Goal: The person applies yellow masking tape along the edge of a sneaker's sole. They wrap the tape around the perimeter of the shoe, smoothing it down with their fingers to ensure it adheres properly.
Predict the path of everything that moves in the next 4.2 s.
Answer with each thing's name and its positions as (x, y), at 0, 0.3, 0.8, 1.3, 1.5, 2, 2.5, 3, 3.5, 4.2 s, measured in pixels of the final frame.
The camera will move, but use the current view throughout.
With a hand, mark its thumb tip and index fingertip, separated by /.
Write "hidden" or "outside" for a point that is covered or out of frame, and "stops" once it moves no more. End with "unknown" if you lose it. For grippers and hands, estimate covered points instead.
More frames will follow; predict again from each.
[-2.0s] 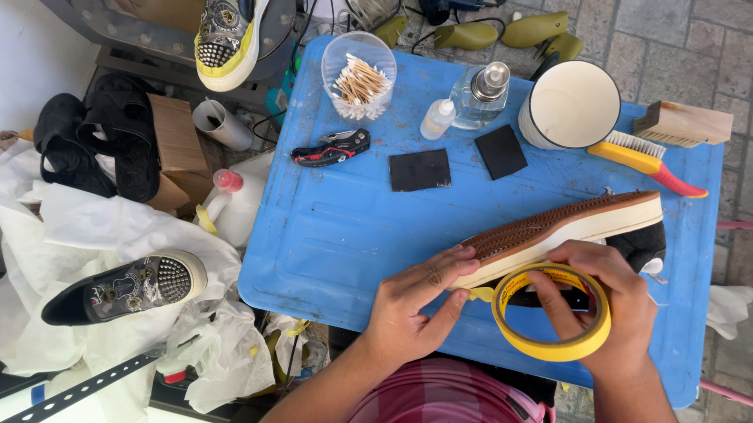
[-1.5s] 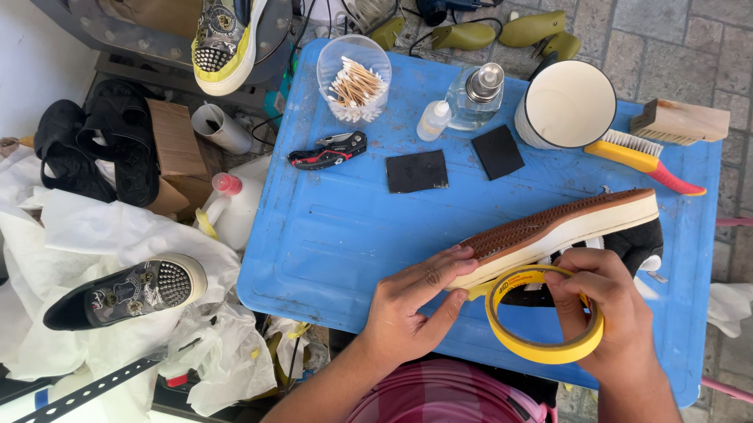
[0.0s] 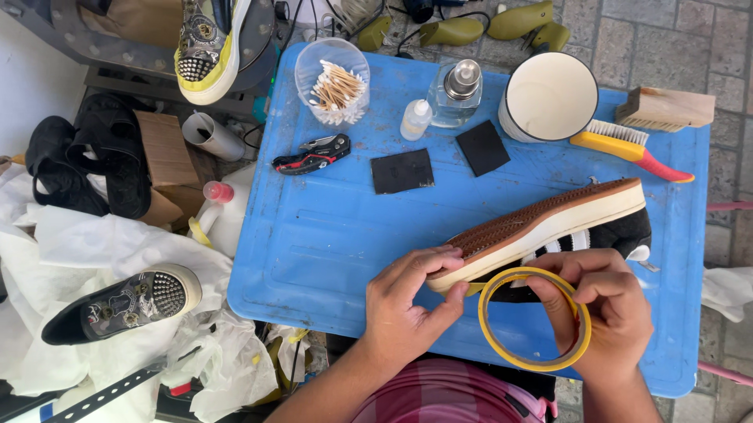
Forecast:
roll of yellow masking tape: (534, 318) (533, 317) (537, 321) (541, 321) (545, 315) (540, 313) (549, 310) (542, 317) (530, 326) (542, 320)
right hand: (533, 284)/(580, 292) (538, 284)/(575, 266) (524, 289)/(541, 270) (539, 286)/(557, 272) (541, 285)/(558, 268) (547, 283)/(575, 252) (550, 275)/(555, 262) (548, 280)/(564, 278) (520, 284)/(556, 288) (545, 277)/(565, 288)

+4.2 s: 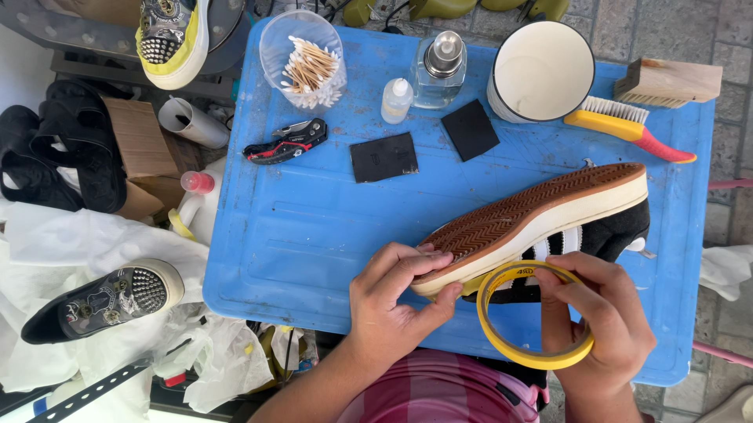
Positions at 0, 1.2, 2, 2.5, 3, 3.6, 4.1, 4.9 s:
black sneaker with white stripes and brown sole: (533, 227) (537, 229) (546, 230) (544, 231) (545, 231) (550, 232) stops
roll of yellow masking tape: (535, 315) (534, 323) (542, 325) (531, 323) (539, 321) (559, 313) stops
left hand: (459, 282)/(446, 258) (469, 286)/(471, 243) (475, 286)/(474, 244) (480, 283)/(474, 246) (484, 277)/(479, 242) (481, 278)/(476, 241) (482, 279)/(476, 244) (493, 296)/(485, 238)
right hand: (540, 268)/(560, 281) (525, 288)/(560, 291) (525, 283)/(562, 293) (521, 287)/(561, 301) (526, 284)/(553, 279) (553, 274)/(577, 272) stops

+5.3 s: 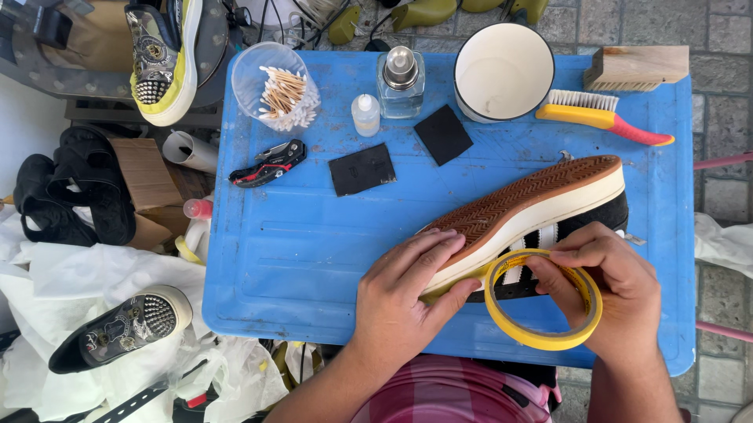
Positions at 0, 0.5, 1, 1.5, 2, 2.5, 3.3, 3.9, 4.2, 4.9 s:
roll of yellow masking tape: (542, 298) (541, 301) (542, 300) (535, 294) (552, 291) (553, 288) (547, 288) (546, 285) (553, 288) (546, 282)
left hand: (476, 283)/(460, 238) (471, 279)/(463, 238) (472, 280)/(463, 239) (471, 267)/(471, 227) (474, 265)/(474, 226) (474, 269)/(474, 228) (471, 274)/(473, 231) (473, 278)/(473, 237) (479, 271)/(474, 232) (482, 268)/(478, 230)
right hand: (533, 264)/(556, 262) (533, 268)/(554, 264) (533, 269)/(554, 267) (524, 263)/(541, 253) (539, 259)/(563, 261) (546, 260)/(570, 258) (546, 255)/(578, 255) (535, 247)/(574, 237) (543, 253)/(583, 247) (541, 253)/(575, 250)

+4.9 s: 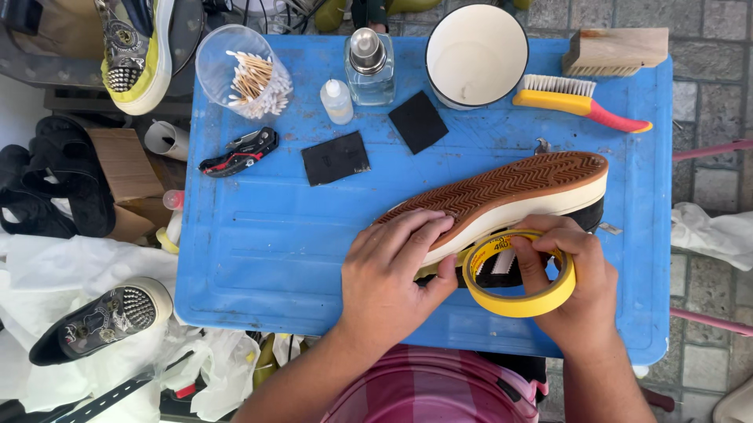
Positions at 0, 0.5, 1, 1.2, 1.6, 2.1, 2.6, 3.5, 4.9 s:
black sneaker with white stripes and brown sole: (488, 214) (489, 212) (490, 210) (488, 209) (491, 210) (483, 218) (477, 220) (474, 218) (470, 212)
roll of yellow masking tape: (519, 273) (520, 269) (521, 269) (519, 272) (544, 272) (511, 292) (518, 287) (508, 277) (497, 289)
left hand: (452, 258)/(446, 218) (441, 255)/(445, 212) (455, 250)/(450, 211) (457, 245)/(448, 213) (450, 250)/(445, 218) (428, 245)/(426, 214) (434, 246)/(429, 213) (447, 254)/(431, 214) (445, 248)/(428, 217)
right hand: (516, 243)/(548, 240) (515, 238)/(550, 235) (518, 236)/(552, 235) (520, 237)/(552, 240) (547, 237)/(577, 245) (502, 262)/(535, 283) (539, 367)/(547, 291) (518, 343)/(545, 285) (496, 259)/(516, 253)

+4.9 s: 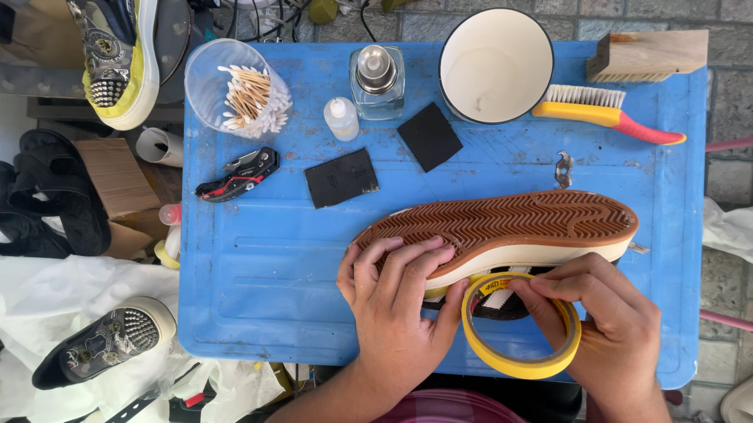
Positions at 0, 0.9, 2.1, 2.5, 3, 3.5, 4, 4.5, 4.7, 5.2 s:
roll of yellow masking tape: (521, 324) (543, 318) (529, 321) (566, 318) (559, 326) (553, 327) (547, 328) stops
left hand: (464, 281)/(446, 250) (460, 275)/(442, 250) (473, 282)/(448, 254) (475, 275)/(447, 255) (487, 286)/(459, 243) (477, 282)/(458, 245) (465, 286)/(455, 244) (464, 278)/(456, 239) (447, 295)/(450, 241) (478, 288)/(468, 238)
right hand: (519, 289)/(542, 286) (547, 286)/(576, 279) (532, 290)/(556, 278) (567, 285)/(585, 275) (565, 290)/(585, 283) (561, 292)/(584, 290) (555, 293)/(576, 289) (555, 291)/(577, 285) stops

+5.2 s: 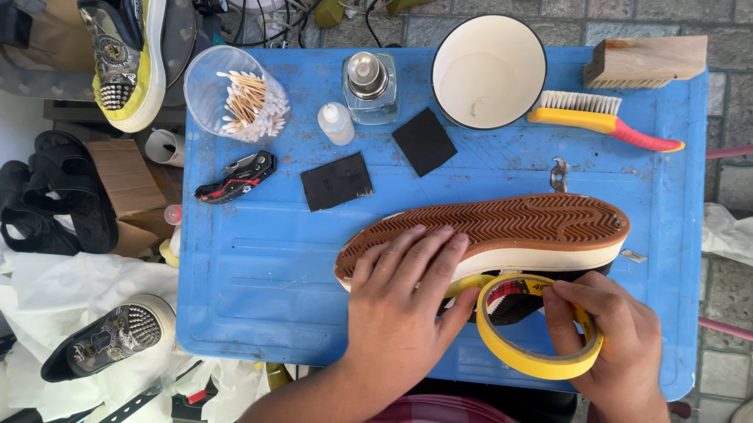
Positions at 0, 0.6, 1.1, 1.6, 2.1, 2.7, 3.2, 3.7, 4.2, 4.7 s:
roll of yellow masking tape: (540, 325) (557, 327) (566, 327) (557, 336) (557, 335) (571, 325) (573, 331) (561, 337) stops
left hand: (468, 291)/(457, 240) (474, 274)/(460, 238) (474, 274)/(460, 241) (479, 275)/(460, 244) (490, 269)/(460, 243) (494, 272)/(461, 240) (508, 276)/(490, 230) (490, 276)/(483, 233) (480, 276)/(476, 243) (476, 285)/(476, 238)
right hand: (544, 291)/(566, 283) (561, 296)/(590, 297) (577, 293)/(602, 295) (554, 293)/(584, 290) (557, 294)/(584, 294) (574, 297)/(593, 288) (576, 293)/(591, 282) (572, 294)/(587, 293) (572, 293)/(586, 294) (571, 290)/(584, 287)

